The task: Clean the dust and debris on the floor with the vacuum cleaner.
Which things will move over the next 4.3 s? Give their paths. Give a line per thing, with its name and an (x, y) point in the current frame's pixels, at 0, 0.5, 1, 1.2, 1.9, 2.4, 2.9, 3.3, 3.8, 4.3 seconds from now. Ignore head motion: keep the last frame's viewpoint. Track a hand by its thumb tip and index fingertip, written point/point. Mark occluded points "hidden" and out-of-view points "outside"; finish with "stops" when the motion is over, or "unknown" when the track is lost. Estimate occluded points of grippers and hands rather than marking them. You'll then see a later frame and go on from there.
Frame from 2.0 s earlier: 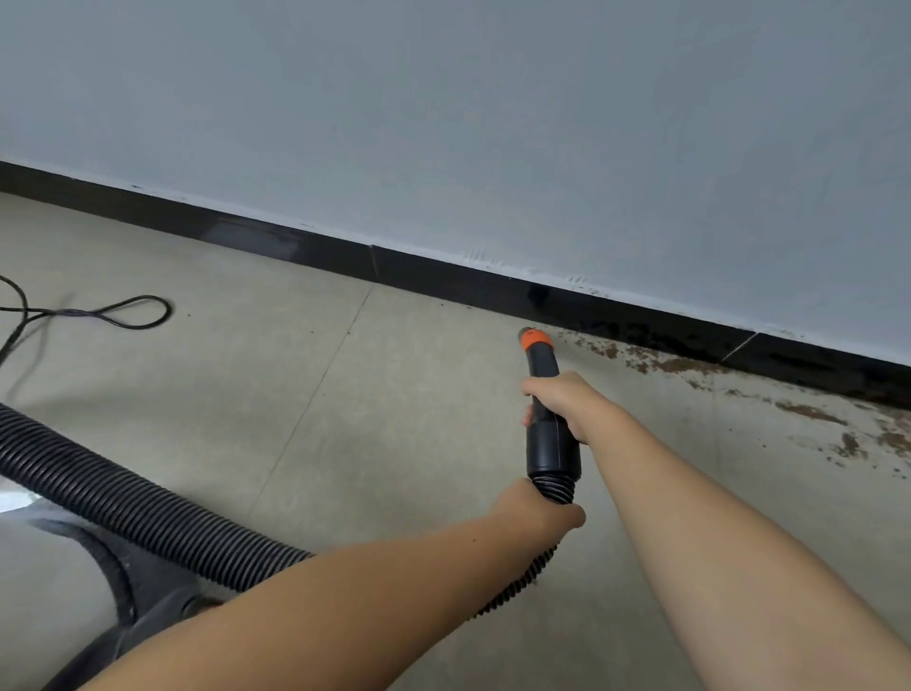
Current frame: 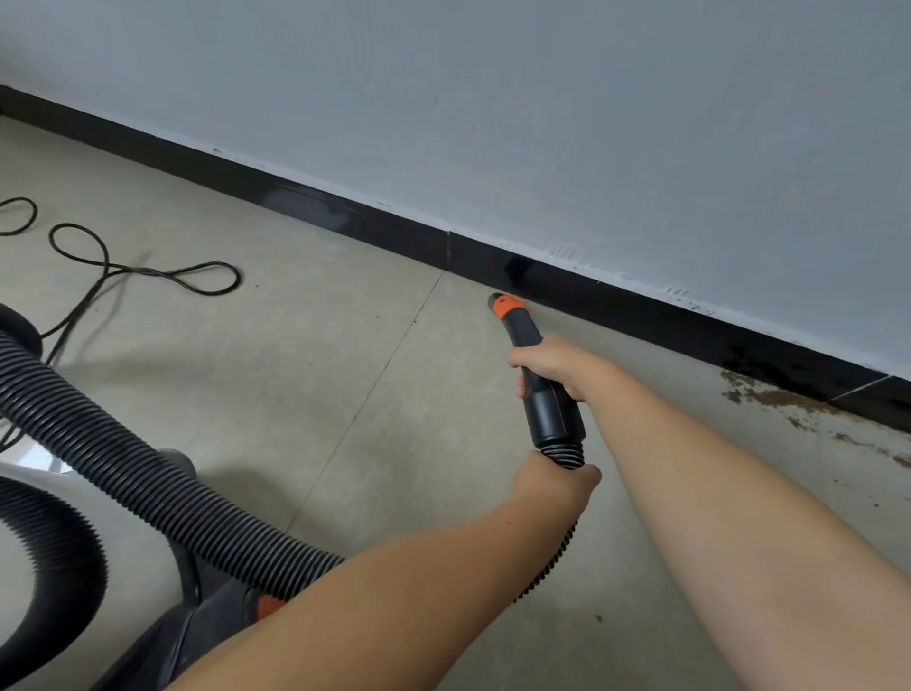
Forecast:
black vacuum hose with orange-tipped handle: (551, 412) (699, 506) (833, 670) outside outside outside outside outside outside outside
right hand: (511, 367)/(518, 363) (653, 440)/(657, 438) (787, 571)/(789, 570) (871, 619)/(874, 620) (888, 607)/(877, 598) outside outside/(877, 680) outside outside outside

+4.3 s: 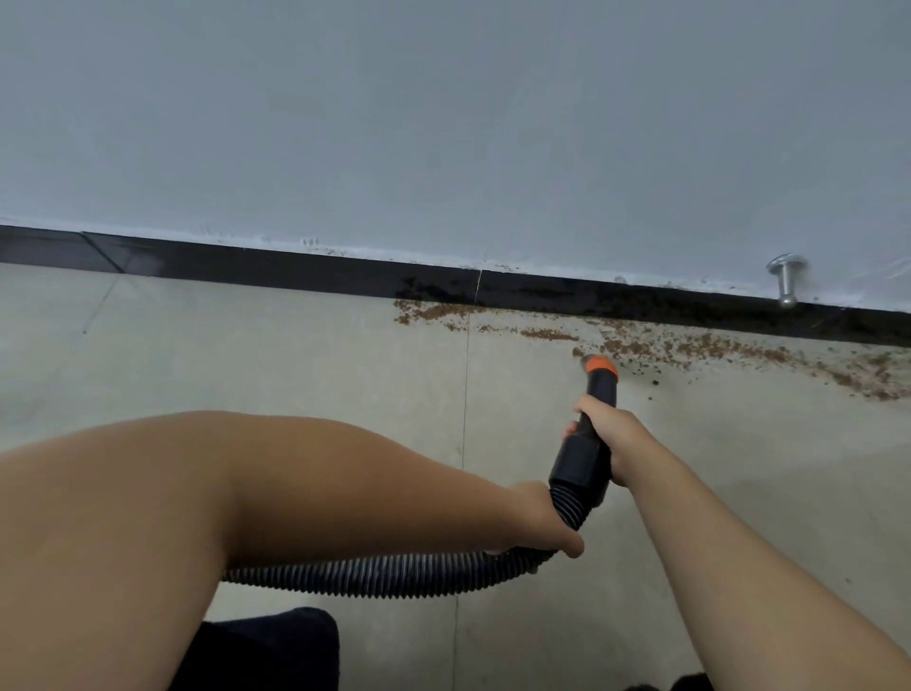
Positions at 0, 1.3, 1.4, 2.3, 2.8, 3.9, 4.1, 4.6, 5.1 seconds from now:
black vacuum hose with orange-tipped handle: (581, 463) (535, 442) (539, 440) (575, 425) (489, 423) (560, 404) (561, 398) (506, 413) (453, 412)
left hand: (574, 546)/(558, 531) (544, 524)/(526, 514) unknown
right hand: (566, 413)/(574, 416) (511, 395)/(516, 397) unknown

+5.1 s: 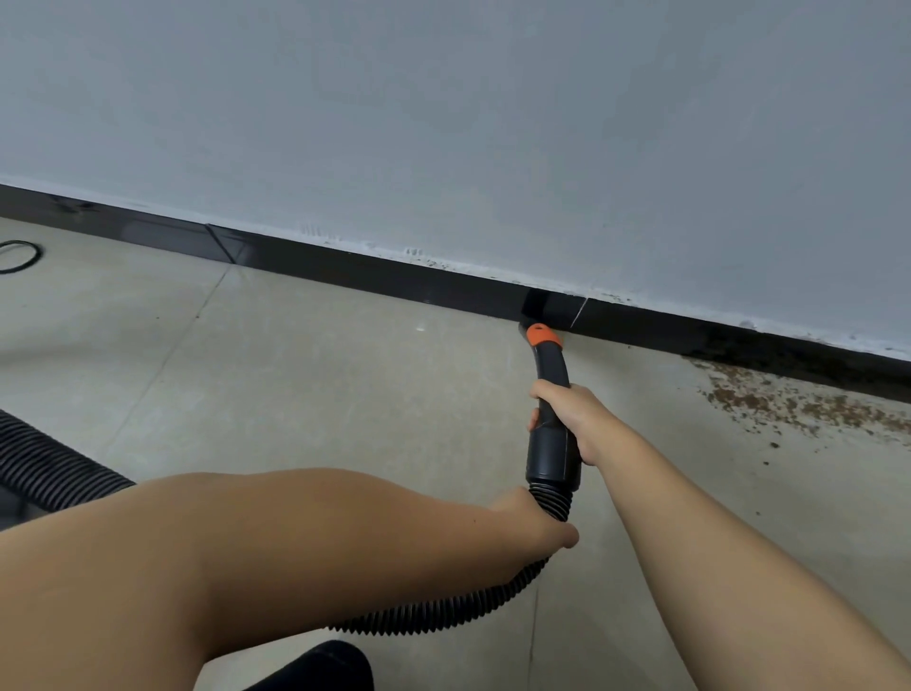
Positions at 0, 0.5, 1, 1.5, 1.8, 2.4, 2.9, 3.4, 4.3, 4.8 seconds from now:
black vacuum hose with orange-tipped handle: (552, 453) (543, 463) (661, 498) outside outside outside (897, 667) outside outside outside
left hand: (567, 535)/(553, 518) (565, 537)/(553, 527) (669, 585)/(653, 572) outside outside outside outside outside outside outside
right hand: (527, 397)/(533, 398) (503, 406)/(510, 405) (634, 435)/(640, 437) (691, 603)/(700, 605) outside (794, 595)/(801, 600) (844, 573)/(845, 577) (848, 567)/(845, 561) (858, 561)/(852, 556) (855, 551)/(851, 550)

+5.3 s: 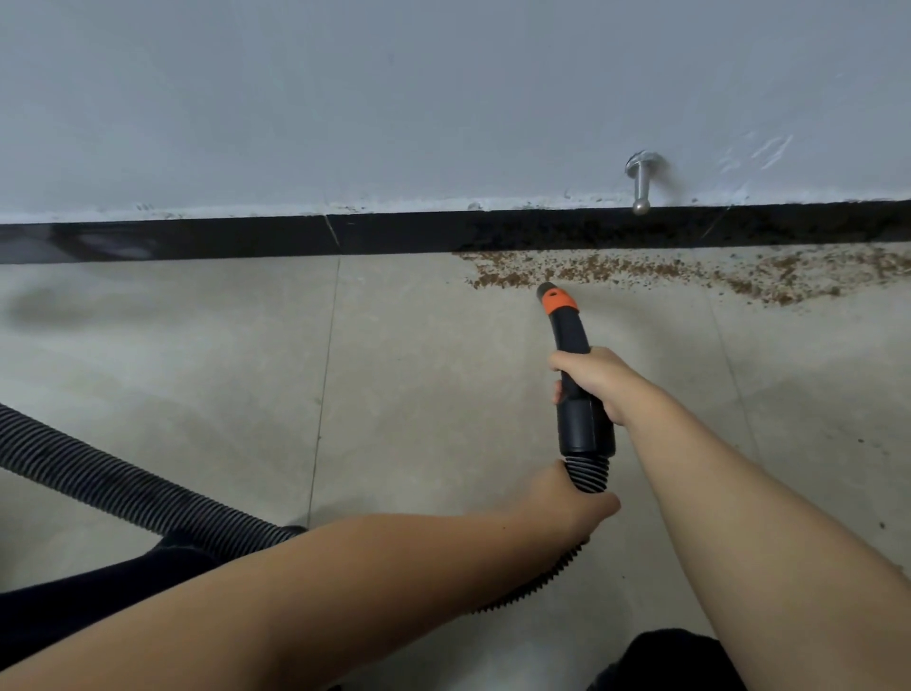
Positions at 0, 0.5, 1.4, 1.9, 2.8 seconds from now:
black vacuum hose with orange-tipped handle: (585, 425) (548, 425) (572, 404) (520, 401) (589, 388)
left hand: (609, 502)/(596, 488) (579, 496)/(565, 483) (600, 478)/(586, 467) (552, 470)/(539, 459) (613, 459)/(600, 449)
right hand: (549, 370)/(555, 368) (508, 372)/(514, 367) (534, 354)/(540, 352) (481, 351)/(487, 349) (555, 339)/(561, 339)

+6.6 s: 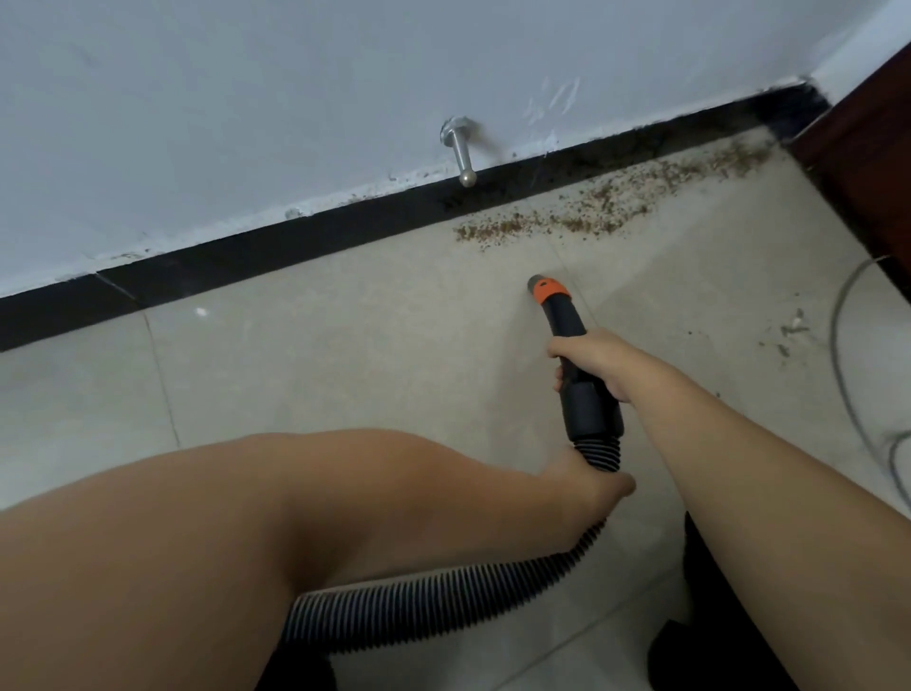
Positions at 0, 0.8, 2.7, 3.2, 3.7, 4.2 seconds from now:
black vacuum hose with orange-tipped handle: (591, 409) (660, 346) (732, 306) (709, 313) (758, 310) (741, 291)
left hand: (617, 478)/(604, 474) (709, 403)/(695, 396) (771, 352)/(764, 358) (758, 354)/(755, 360) (801, 356)/(794, 362) (788, 330)/(776, 342)
right hand: (547, 358)/(553, 356) (611, 310)/(607, 309) (683, 274)/(687, 274) (655, 281)/(653, 280) (706, 277)/(714, 278) (692, 260)/(693, 261)

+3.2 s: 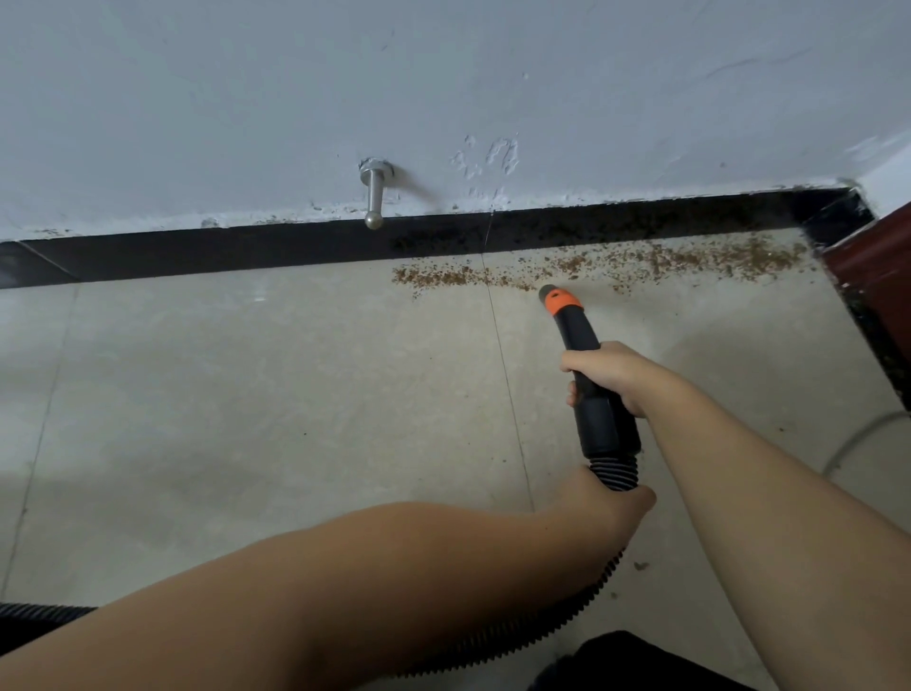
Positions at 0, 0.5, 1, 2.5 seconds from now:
black vacuum hose with orange-tipped handle: (605, 423) (668, 435) (655, 407) (522, 399)
left hand: (642, 490)/(631, 496) (695, 507)/(682, 512) (687, 470)/(670, 481) (553, 458)/(541, 462)
right hand: (561, 370)/(566, 369) (629, 380)/(636, 383) (617, 357)/(622, 359) (483, 350)/(489, 349)

